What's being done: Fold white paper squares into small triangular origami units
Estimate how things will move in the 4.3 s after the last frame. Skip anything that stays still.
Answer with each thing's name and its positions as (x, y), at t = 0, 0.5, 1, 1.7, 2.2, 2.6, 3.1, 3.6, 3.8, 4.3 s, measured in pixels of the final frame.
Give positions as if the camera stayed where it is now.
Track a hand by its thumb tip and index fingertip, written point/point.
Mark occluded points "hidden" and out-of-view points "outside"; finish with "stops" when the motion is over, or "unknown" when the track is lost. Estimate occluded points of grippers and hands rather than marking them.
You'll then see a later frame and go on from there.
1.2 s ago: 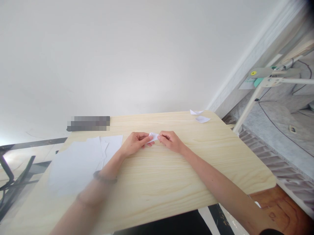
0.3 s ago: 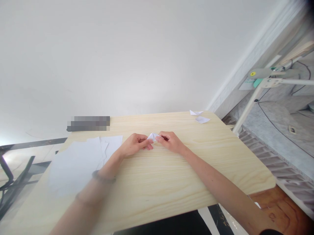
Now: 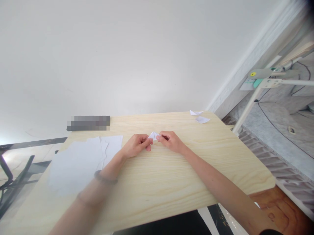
small folded white origami paper: (154, 136) (154, 138) (153, 143) (152, 142) (151, 138) (154, 137) (154, 136) (154, 135) stops
left hand: (153, 140)/(151, 149) (154, 142)/(153, 149) (154, 138)/(153, 141) (152, 137)/(152, 140) (151, 135)/(151, 136) (153, 138)/(154, 140) (154, 140)/(154, 143) (154, 142)/(154, 143) (153, 140)/(156, 140) (153, 141)/(154, 140)
right hand: (159, 138)/(163, 143) (159, 138)/(164, 144) (157, 141)/(163, 146) (158, 140)/(164, 144) (160, 137)/(163, 143) (161, 135)/(165, 141) stops

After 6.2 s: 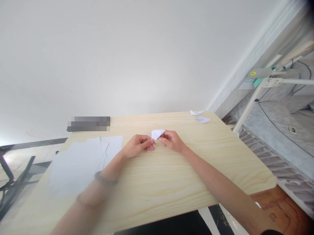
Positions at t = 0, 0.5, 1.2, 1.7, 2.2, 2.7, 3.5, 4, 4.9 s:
small folded white origami paper: (156, 134) (156, 134) (154, 139) (154, 139) (153, 137) (153, 136) (154, 139) (152, 138) (153, 141)
left hand: (154, 141)/(155, 147) (156, 143)/(154, 151) (153, 135)/(158, 140) (153, 135)/(158, 136) (152, 136)/(154, 134) (151, 135)/(152, 134) (154, 139)/(154, 138) (156, 142)/(155, 140) (154, 138)/(154, 138)

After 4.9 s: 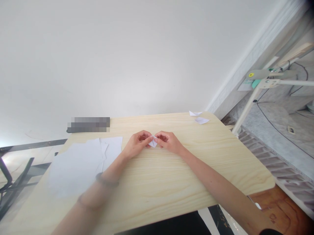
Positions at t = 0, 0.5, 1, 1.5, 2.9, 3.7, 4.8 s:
left hand: (153, 139)/(153, 139) (152, 137)/(152, 139) (154, 144)/(151, 139) (153, 138)/(152, 138) (153, 143)/(152, 139) (152, 138)/(153, 139) (146, 131)/(146, 132)
right hand: (156, 140)/(154, 140) (156, 139)/(154, 140) (155, 140)/(154, 139) (155, 142)/(153, 138) (157, 138)/(155, 140) (156, 139)/(155, 140) (159, 133)/(158, 133)

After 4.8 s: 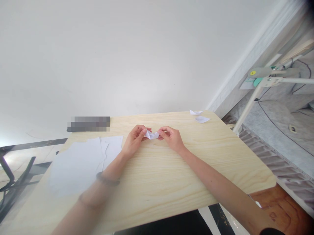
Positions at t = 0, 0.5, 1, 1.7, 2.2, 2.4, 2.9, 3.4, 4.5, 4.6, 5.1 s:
left hand: (147, 130)/(146, 131) (150, 141)/(154, 135) (150, 140)/(153, 134) (151, 142)/(154, 136) (150, 141)/(153, 138) (150, 141)/(152, 139) (151, 140)/(152, 139) (153, 141)/(153, 135) (150, 136)/(148, 134) (150, 135)/(147, 134) (149, 133)/(148, 130)
right hand: (160, 132)/(158, 132) (160, 132)/(158, 132) (160, 133)/(157, 132) (158, 135)/(156, 134) (157, 138)/(153, 136) (156, 138)/(153, 137) (157, 138)/(153, 137) (158, 138)/(155, 136) (157, 139)/(161, 134) (157, 138)/(160, 133) (158, 134)/(157, 131)

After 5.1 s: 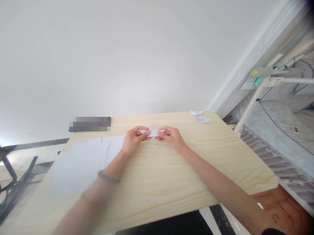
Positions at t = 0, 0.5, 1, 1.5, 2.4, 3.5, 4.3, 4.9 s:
left hand: (150, 133)/(149, 130) (152, 138)/(154, 135) (152, 138)/(155, 136) (152, 139)/(154, 137) (150, 136)/(151, 134) (150, 138)/(154, 137) (150, 139)/(153, 138) (152, 140)/(155, 143)
right hand: (159, 134)/(158, 131) (160, 132)/(159, 131) (158, 138)/(154, 136) (158, 139)/(155, 138) (159, 136)/(157, 133) (158, 137)/(154, 136) (159, 135)/(157, 135) (157, 140)/(154, 139)

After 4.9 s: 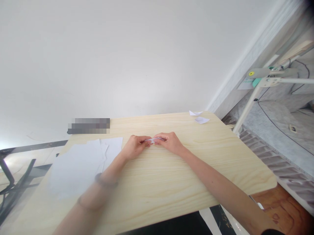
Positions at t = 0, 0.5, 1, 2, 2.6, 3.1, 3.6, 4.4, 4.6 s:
left hand: (151, 141)/(154, 144) (150, 138)/(152, 139) (150, 142)/(153, 137) (150, 140)/(151, 139) (149, 139)/(150, 139) (147, 138)/(149, 138) (150, 141)/(151, 142) (148, 138)/(150, 137) (147, 138)/(148, 138)
right hand: (156, 141)/(153, 140) (158, 137)/(153, 137) (160, 134)/(157, 133) (156, 141)/(153, 140) (157, 139)/(154, 139) (159, 137)/(154, 136) (156, 141)/(153, 141) (161, 137)/(155, 134) (160, 137)/(155, 136)

